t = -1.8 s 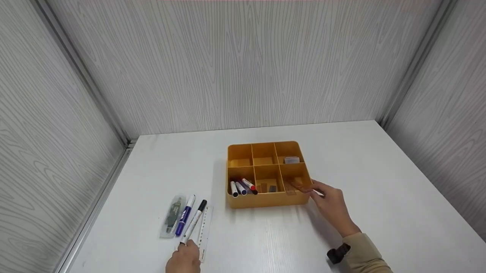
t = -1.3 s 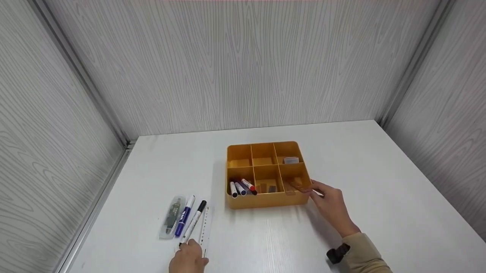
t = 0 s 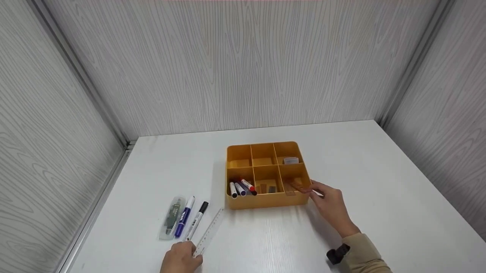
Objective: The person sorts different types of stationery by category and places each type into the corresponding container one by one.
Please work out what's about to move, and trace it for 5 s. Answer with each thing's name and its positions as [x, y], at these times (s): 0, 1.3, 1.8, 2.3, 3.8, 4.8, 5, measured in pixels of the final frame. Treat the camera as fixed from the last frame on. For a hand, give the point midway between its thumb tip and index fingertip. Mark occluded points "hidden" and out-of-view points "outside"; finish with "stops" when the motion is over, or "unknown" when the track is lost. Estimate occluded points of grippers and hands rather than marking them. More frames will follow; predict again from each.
clear plastic ruler: [209, 232] [243, 184] [279, 182] [287, 184] hidden [294, 187] [294, 187]
left hand: [195, 255] [222, 200] [253, 197] [267, 193] [291, 191] [260, 198] [237, 194]

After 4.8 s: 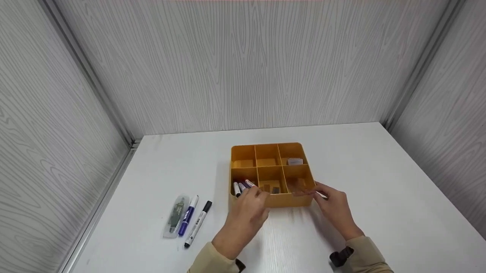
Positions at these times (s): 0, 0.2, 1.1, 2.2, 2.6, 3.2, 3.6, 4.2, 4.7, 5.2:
white marker with black cap: [198, 224] [198, 224] [198, 224] [200, 222] [203, 200] [229, 187] [236, 185] [237, 181] [235, 183] [234, 187]
left hand: [264, 198] [241, 194] [190, 224] [190, 234] [194, 210] [218, 190] [230, 187] [242, 185] [240, 188] [237, 189]

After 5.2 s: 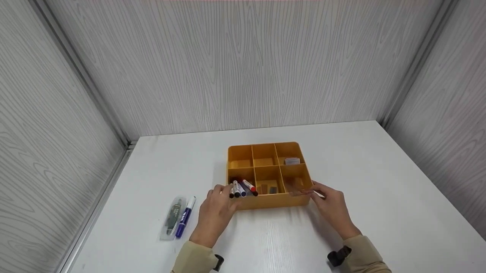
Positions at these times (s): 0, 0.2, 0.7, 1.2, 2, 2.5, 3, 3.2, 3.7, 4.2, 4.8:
blue and white marker: [185, 218] [185, 218] [185, 218] [185, 218] [183, 219] [186, 217] [187, 216] [187, 216] [188, 216] [190, 216] [192, 207]
left hand: [234, 190] [232, 192] [220, 199] [181, 221] [180, 230] [181, 226] [181, 228] [181, 229] [181, 229] [182, 229] [186, 220]

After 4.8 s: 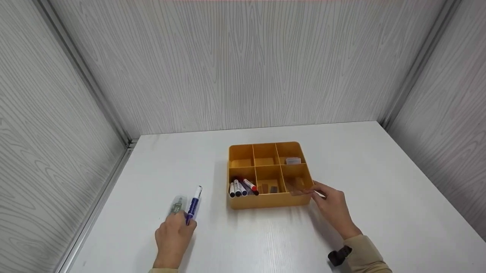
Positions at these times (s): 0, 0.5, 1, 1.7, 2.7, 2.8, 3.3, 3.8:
blue and white marker: [194, 206] [226, 185] [237, 182] [242, 184] stops
left hand: [186, 219] [210, 188] [229, 182] [240, 186] [216, 193] [211, 195] [182, 200] [167, 210]

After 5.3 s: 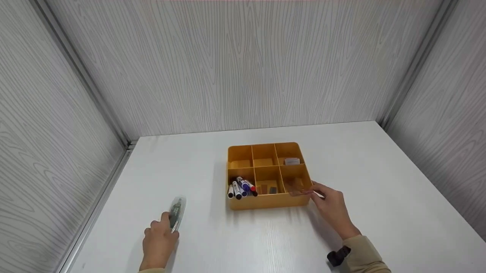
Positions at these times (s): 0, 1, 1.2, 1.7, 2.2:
clear plastic compass case: [175, 215] [211, 175] [224, 166] [259, 157] [277, 151]
left hand: [169, 219] [205, 179] [218, 169] [249, 160] [268, 151]

